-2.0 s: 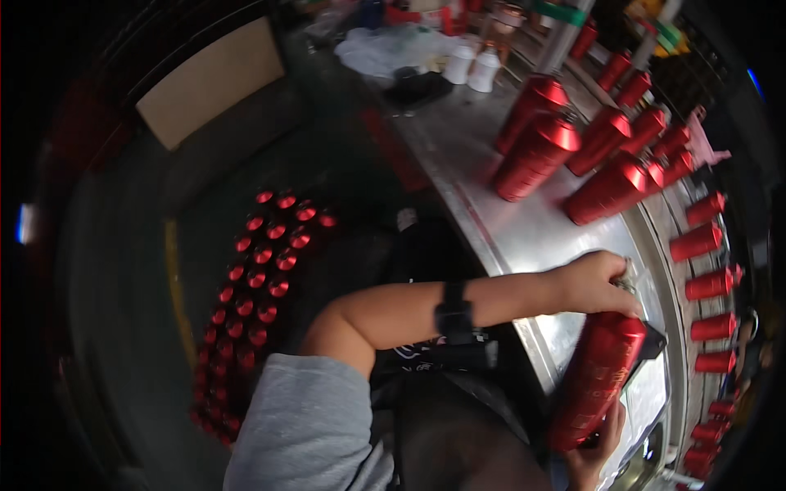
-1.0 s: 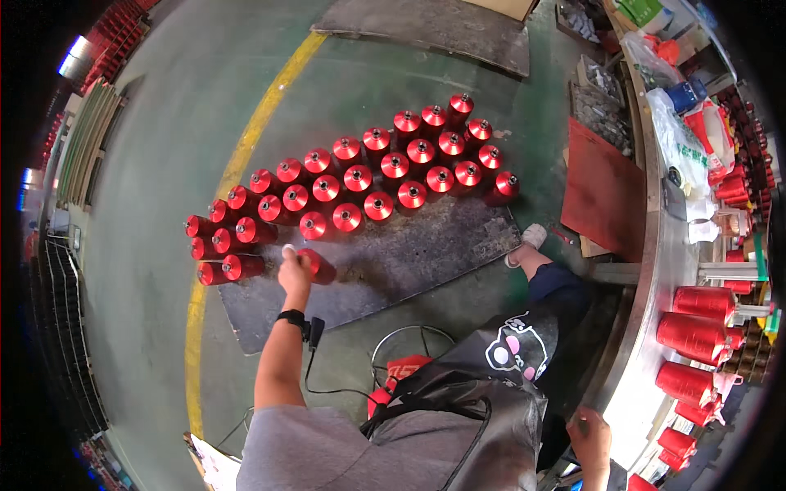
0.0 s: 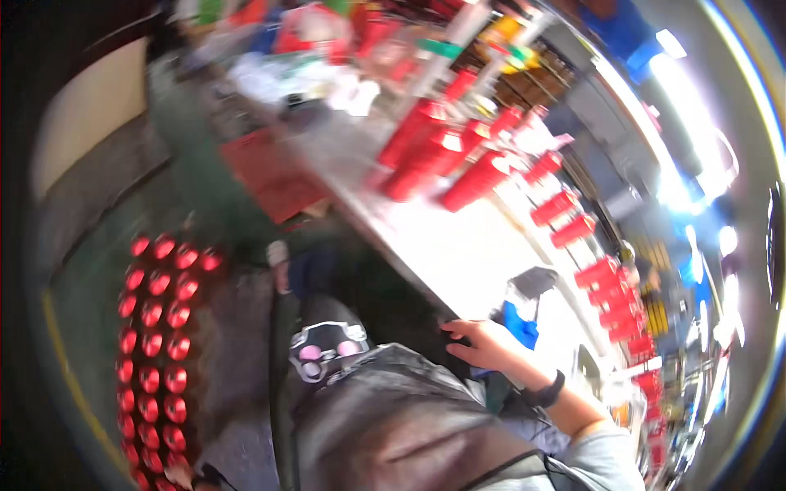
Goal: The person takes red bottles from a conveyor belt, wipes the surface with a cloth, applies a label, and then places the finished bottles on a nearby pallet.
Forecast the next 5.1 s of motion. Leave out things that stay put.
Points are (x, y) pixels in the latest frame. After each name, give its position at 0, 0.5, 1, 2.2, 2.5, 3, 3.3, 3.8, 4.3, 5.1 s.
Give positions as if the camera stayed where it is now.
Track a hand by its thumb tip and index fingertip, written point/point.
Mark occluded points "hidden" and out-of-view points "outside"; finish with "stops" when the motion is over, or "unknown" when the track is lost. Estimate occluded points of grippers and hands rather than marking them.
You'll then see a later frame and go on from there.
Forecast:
white backing sheet: hidden (571, 313) (567, 311) (617, 345) (596, 433) (485, 482) hidden hidden hidden hidden
white backing sheet: hidden (569, 358) (569, 358) (569, 358) (569, 358) (569, 358) (569, 358) (568, 354) (567, 353) (607, 387)
small dark blue squeegee: hidden (546, 366) (540, 339) (618, 375) (606, 462) outside (517, 490) (526, 452) (535, 395) (603, 424)
left hand: (174, 455)/(170, 455) (246, 259)/(244, 255) (487, 297)/(488, 293) (469, 293)/(468, 290) (473, 294)/(472, 292) (476, 301)/(477, 299) (478, 310)/(479, 306) (473, 311)/(471, 306) (472, 314)/(472, 309) (456, 305)/(456, 302)
right hand: (451, 349)/(446, 326) (545, 339)/(546, 336) (541, 320)/(542, 315) (641, 367)/(639, 367) (631, 454)/(628, 455) outside (547, 389)/(550, 384) (531, 382)/(531, 378) (538, 374)/(541, 374) (631, 419)/(626, 422)

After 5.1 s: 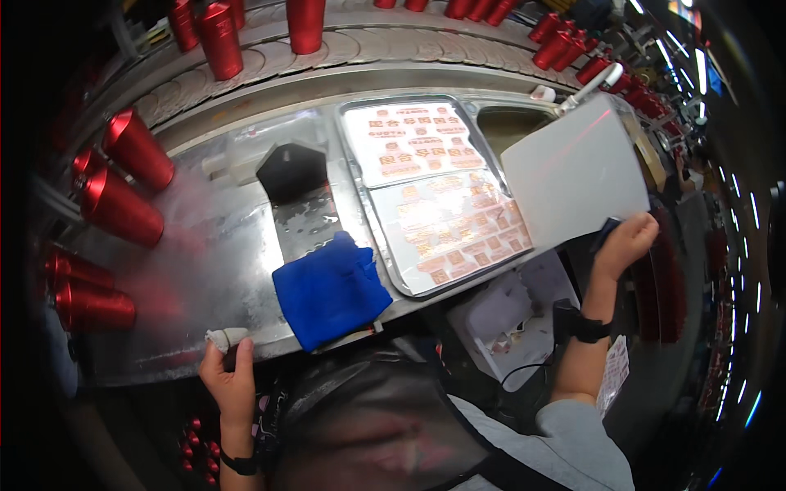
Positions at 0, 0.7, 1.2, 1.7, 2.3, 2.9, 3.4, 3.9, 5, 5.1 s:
red bottle: (95, 307) (95, 307) (95, 307) (95, 307) (95, 307) (95, 307) (106, 295) (140, 310) (307, 253) (306, 254)
white backing sheet: (575, 174) (548, 322) hidden hidden hidden hidden hidden hidden hidden hidden
small dark blue squeegee: (604, 233) (571, 341) hidden hidden (234, 338) (270, 360) hidden hidden hidden hidden
left hand: (244, 341)/(242, 337) (248, 327)/(247, 322) (244, 334)/(241, 330) (173, 336)/(215, 290) (176, 342)/(209, 281) (234, 339)/(195, 275) (86, 279)/(62, 291) (91, 310)/(83, 293) (309, 218)/(275, 192) (308, 238)/(271, 205)
right hand: (643, 212)/(638, 214) (590, 335)/(592, 339) (602, 240)/(590, 249) (267, 365)/(263, 340) (210, 337)/(204, 323) (228, 334)/(220, 317) (366, 249)/(362, 230) (322, 308)/(307, 253) (372, 319)/(359, 234) (401, 271)/(394, 221)

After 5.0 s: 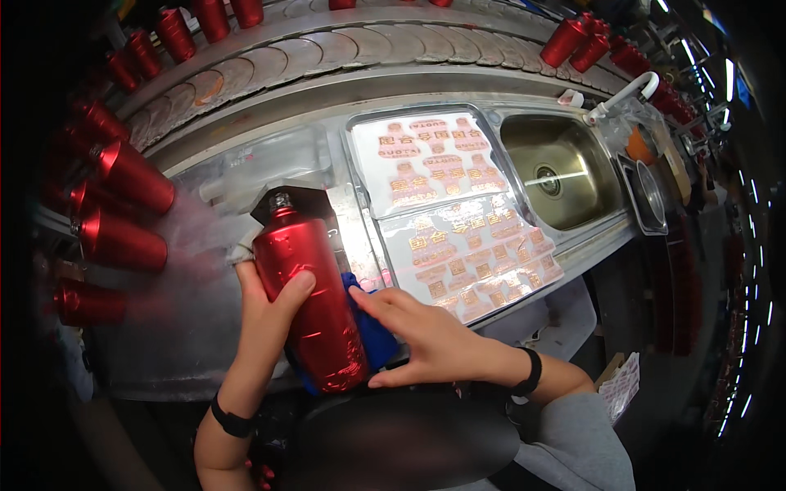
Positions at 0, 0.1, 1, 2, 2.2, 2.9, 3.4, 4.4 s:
gold lettered decal label: hidden hidden (499, 223) (506, 216) (535, 194) (542, 182) (363, 304) (302, 276)
small dark blue squeegee: hidden hidden (527, 239) (533, 229) (557, 207) (565, 207) (458, 346) hidden
left hand: (306, 274)/(270, 235) (306, 298)/(266, 250) (308, 306)/(278, 259) (305, 303)/(280, 252) (303, 304)/(281, 252) (311, 312)/(276, 249) (306, 312)/(268, 250) (306, 299)/(274, 251)
right hand: (378, 371)/(362, 284) (409, 323)/(401, 269) (505, 208)/(520, 206) (516, 199)/(521, 197) (542, 172)/(547, 174) (553, 176)/(559, 178) (402, 290)/(408, 281) (304, 245)/(313, 238)

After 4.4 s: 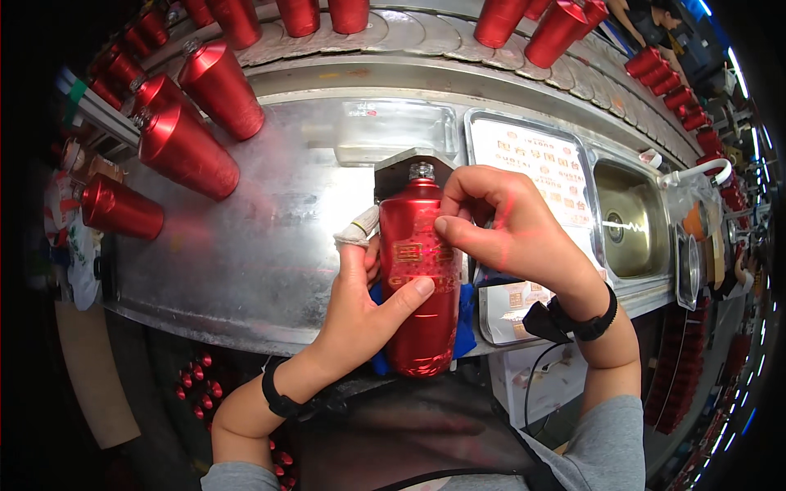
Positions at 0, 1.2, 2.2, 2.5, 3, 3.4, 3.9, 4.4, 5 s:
left hand: (428, 281)/(391, 220) (411, 273)/(384, 219) (413, 284)/(378, 218) (417, 284)/(381, 214) (411, 283)/(376, 219) (412, 283)/(378, 221) (408, 284)/(381, 227) (392, 265)/(382, 218) (393, 270)/(387, 228)
right hand: (450, 227)/(454, 221) (438, 222)/(452, 222) (450, 248)/(464, 229) (449, 261)/(463, 232) (452, 276)/(459, 239) (449, 284)/(461, 236) (448, 285)/(465, 234) stops

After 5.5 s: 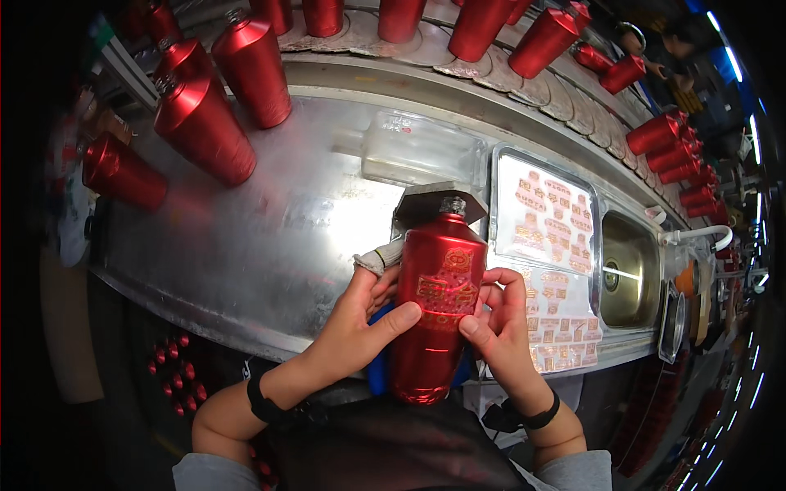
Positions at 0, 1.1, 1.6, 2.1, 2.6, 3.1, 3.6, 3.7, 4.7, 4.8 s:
left hand: (420, 307)/(404, 249) (424, 316)/(404, 255) (442, 265)/(416, 214) (434, 254)/(417, 213) (439, 259)/(421, 214) (451, 260)/(428, 213) (445, 259)/(426, 212) (443, 258)/(424, 212) (443, 253)/(433, 213) (450, 249)/(440, 214)
right hand: (458, 318)/(485, 271) (456, 258)/(477, 238) (460, 264)/(475, 239) (462, 258)/(474, 235) (458, 266)/(474, 236) (468, 251)/(476, 235) (456, 245)/(470, 233) (461, 238)/(470, 231) (457, 250)/(472, 234) (461, 251)/(474, 234)

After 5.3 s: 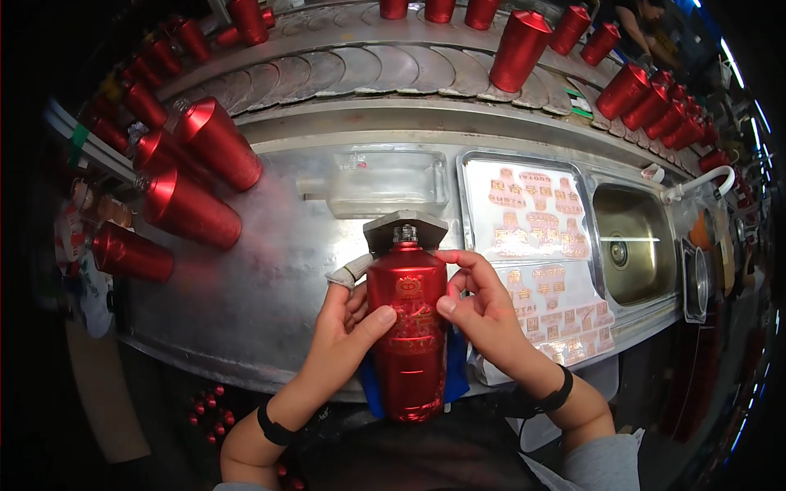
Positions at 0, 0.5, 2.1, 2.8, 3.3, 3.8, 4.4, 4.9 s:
left hand: (392, 307)/(372, 257) (420, 321)/(373, 252) (420, 315)/(371, 251) (404, 312)/(373, 254) (388, 309)/(368, 256) (385, 306)/(371, 254) (401, 304)/(376, 253) (411, 295)/(389, 246)
right hand: (433, 306)/(440, 256) (433, 314)/(442, 253) (432, 309)/(440, 253) (426, 308)/(441, 253) (415, 316)/(442, 254) (413, 307)/(441, 252) (425, 299)/(445, 250) (425, 291)/(438, 252)

